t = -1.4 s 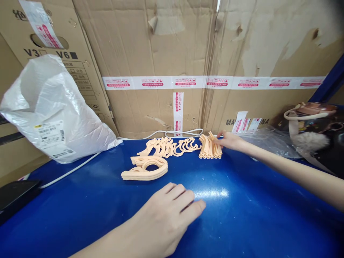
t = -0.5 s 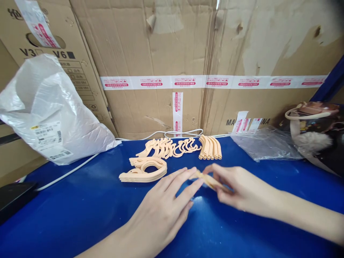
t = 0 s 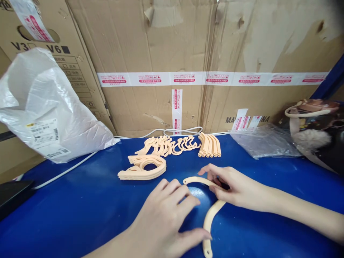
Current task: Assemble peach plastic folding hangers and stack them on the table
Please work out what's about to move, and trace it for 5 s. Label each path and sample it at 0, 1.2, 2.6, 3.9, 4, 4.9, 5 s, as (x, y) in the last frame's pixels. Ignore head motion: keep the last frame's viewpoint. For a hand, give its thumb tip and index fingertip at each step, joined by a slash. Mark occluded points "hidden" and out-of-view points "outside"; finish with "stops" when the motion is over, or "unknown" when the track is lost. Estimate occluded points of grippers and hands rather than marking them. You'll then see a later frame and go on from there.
peach curved hanger arm: (205, 181) (203, 187) (206, 194) stops
peach curved hanger arm: (209, 218) (206, 193) (206, 201) stops
peach hanger hook: hidden hidden (188, 141) (209, 171) (210, 171) (214, 178) (214, 178)
peach notched hanger extension clip: hidden hidden hidden (150, 138) (149, 135) (192, 156) (194, 155)
peach notched hanger extension clip: hidden hidden hidden (146, 148) (146, 146) (188, 175) (192, 166)
left hand: (209, 230)/(200, 207) (190, 204)/(201, 195) (182, 204)/(190, 201) (152, 139)/(150, 137) (152, 137)/(150, 135) (199, 165)/(193, 162) (194, 169)/(192, 161)
right hand: (213, 189)/(200, 180) (215, 142)/(217, 142) (189, 144)/(189, 146) (214, 183)/(223, 183) (215, 183)/(223, 183) (196, 155)/(197, 157) (196, 156)/(197, 157)

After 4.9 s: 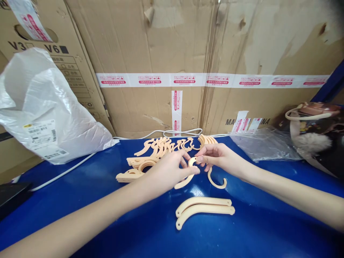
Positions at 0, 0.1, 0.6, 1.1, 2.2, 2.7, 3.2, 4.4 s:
peach curved hanger arm: (203, 201) (203, 201) (203, 201) (203, 201) (203, 201) (204, 200) (201, 196) (183, 198)
peach curved hanger arm: (204, 209) (204, 209) (204, 209) (204, 209) (204, 209) (205, 209) (211, 214) (205, 203)
peach hanger hook: (213, 183) (213, 183) (213, 183) (213, 183) (214, 182) (204, 169) (206, 163) (206, 165)
peach notched hanger extension clip: (187, 180) (191, 170) (190, 173) (189, 175) (188, 172) (184, 172) stops
left hand: (198, 169)/(192, 166) (193, 174)/(191, 165) (181, 178)/(185, 178) (174, 191)/(185, 178) (174, 189)/(188, 176) (190, 216)/(189, 217) (191, 212)/(188, 213) (187, 207)/(182, 209)
right hand: (195, 160)/(197, 161) (195, 160)/(197, 160) (196, 167)/(197, 167) (197, 170)/(198, 171) (214, 167)/(213, 170) (199, 178)/(199, 180) (197, 180)/(199, 180) (198, 182)/(199, 182)

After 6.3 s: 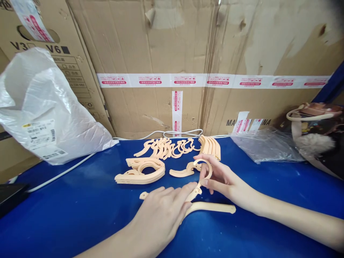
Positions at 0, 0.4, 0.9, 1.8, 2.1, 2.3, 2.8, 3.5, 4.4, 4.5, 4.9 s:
peach curved hanger arm: (190, 196) (189, 198) (184, 202) (172, 214) (170, 212) (169, 214) (168, 217) (169, 220) (179, 213) (181, 218) (141, 209)
peach curved hanger arm: (207, 206) (207, 206) (207, 206) (196, 202) (201, 180) (200, 188) (205, 189) (203, 196) (202, 202) (202, 205) (211, 198)
peach hanger hook: (209, 166) (210, 168) (208, 170) (189, 162) (186, 160) (185, 161) (188, 164) (190, 167) (193, 170) (196, 173) (202, 181)
left hand: (189, 201)/(196, 186) (188, 202)/(197, 192) (188, 204)/(194, 198) (197, 187)/(190, 187) (192, 179)/(194, 180) (192, 177)/(194, 177) (193, 180)/(196, 179) (196, 189)/(197, 188) (196, 196)/(197, 204) (195, 198)/(197, 213) (198, 210)/(190, 218)
right hand: (201, 180)/(194, 159) (201, 182)/(193, 162) (200, 185)/(192, 162) (207, 200)/(200, 206) (206, 184)/(203, 188) (205, 191)/(200, 191) (205, 193)/(200, 193) (204, 199)/(202, 201) (207, 206)/(210, 213) (207, 210)/(210, 214) (203, 212)/(212, 196)

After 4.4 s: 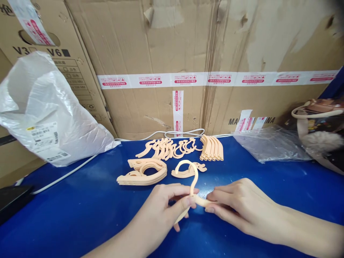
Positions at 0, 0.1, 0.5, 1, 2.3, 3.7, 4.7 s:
peach curved hanger arm: (182, 215) (184, 220) (143, 211) (141, 209) (227, 203) (230, 212) (212, 195)
peach curved hanger arm: (206, 204) (206, 207) (214, 200) (203, 183) (213, 177) (234, 173) (223, 165)
peach hanger hook: (195, 171) (199, 174) (205, 182) (199, 178) (216, 185) (230, 185) (218, 175)
peach notched hanger extension clip: (200, 167) (200, 167) (200, 167) (200, 167) (200, 167) (201, 165) (187, 185)
left hand: (199, 198)/(201, 206) (198, 200)/(200, 215) (202, 213)/(193, 220) (201, 212)/(194, 213) (198, 205)/(198, 205) (198, 174)/(197, 169) (180, 194)/(180, 201)
right hand: (211, 208)/(214, 215) (210, 212)/(215, 216) (207, 214)/(216, 198) (213, 200)/(204, 181) (221, 174)/(218, 178) (236, 212)/(241, 222) (214, 199)/(206, 196)

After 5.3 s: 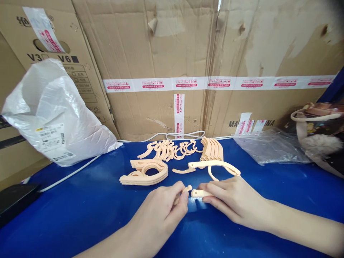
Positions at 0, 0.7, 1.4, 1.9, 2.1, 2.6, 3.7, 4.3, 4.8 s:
peach curved hanger arm: (204, 194) (206, 196) (205, 209) (205, 205) (205, 198) (212, 207) (210, 202) (221, 210) (212, 204)
peach curved hanger arm: (216, 163) (216, 166) (211, 174) (212, 171) (206, 166) (199, 168) (201, 169) (203, 161) (210, 152)
peach hanger hook: (210, 173) (210, 175) (207, 185) (207, 182) (202, 175) (199, 179) (201, 179) (202, 170) (205, 160)
peach notched hanger extension clip: (185, 191) (191, 199) (189, 215) hidden hidden hidden hidden (173, 185) (194, 183)
left hand: (190, 192)/(184, 209) (193, 198)/(186, 202) (194, 211)/(183, 216) (192, 210)/(189, 215) (189, 206)/(187, 212) (194, 224)/(189, 217) (181, 211)/(194, 197) (193, 216)/(196, 225) (182, 209)/(195, 211)
right hand: (206, 198)/(200, 195) (206, 200)/(209, 205) (207, 216)/(208, 220) (206, 217)/(199, 204) (213, 194)/(205, 187) (215, 173)/(203, 175) (216, 173)/(207, 176) (217, 171)/(204, 169) (219, 165)/(211, 166)

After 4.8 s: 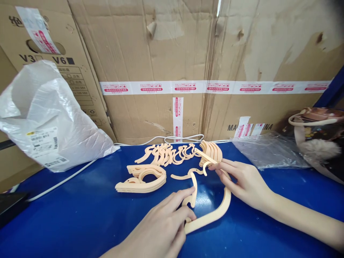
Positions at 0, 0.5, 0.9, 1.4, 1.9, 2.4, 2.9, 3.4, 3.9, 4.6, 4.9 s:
peach curved hanger arm: (213, 216) (214, 225) (213, 244) (191, 241) (194, 181) (191, 182) (185, 183) (190, 179) (194, 181) (196, 183) (198, 185)
peach curved hanger arm: (210, 159) (203, 172) (204, 207) (220, 235) (197, 246) (201, 244) (209, 219) (203, 204) (205, 204) (206, 204) (206, 206)
peach hanger hook: (205, 167) (200, 181) (198, 208) (206, 228) (192, 205) (191, 198) (190, 192) hidden hidden hidden hidden
peach notched hanger extension clip: (193, 192) (194, 200) (194, 206) (195, 214) (196, 186) (196, 186) (193, 186) hidden hidden (198, 189) (200, 190)
peach notched hanger extension clip: (188, 176) (188, 176) (188, 176) (198, 177) (233, 198) (216, 192) (219, 193) (222, 193) (222, 197) (222, 203) (225, 206)
left hand: (181, 222)/(195, 224) (186, 231)/(205, 229) (198, 235)/(206, 241) (196, 235)/(190, 211) (184, 184)/(188, 190) (209, 250)/(208, 220) (203, 222)/(204, 220) (202, 208)/(202, 209) (202, 209)/(205, 208) (202, 211)/(205, 210) (201, 213)/(206, 213)
right hand: (220, 172)/(211, 173) (219, 188)/(209, 190) (211, 203)/(204, 197) (209, 171)/(211, 173) (218, 184)/(215, 190) (215, 190)/(220, 204) (217, 193)/(215, 204) (215, 197)/(218, 204) (217, 198)/(221, 209) (222, 204)/(225, 206) (221, 206)/(222, 202)

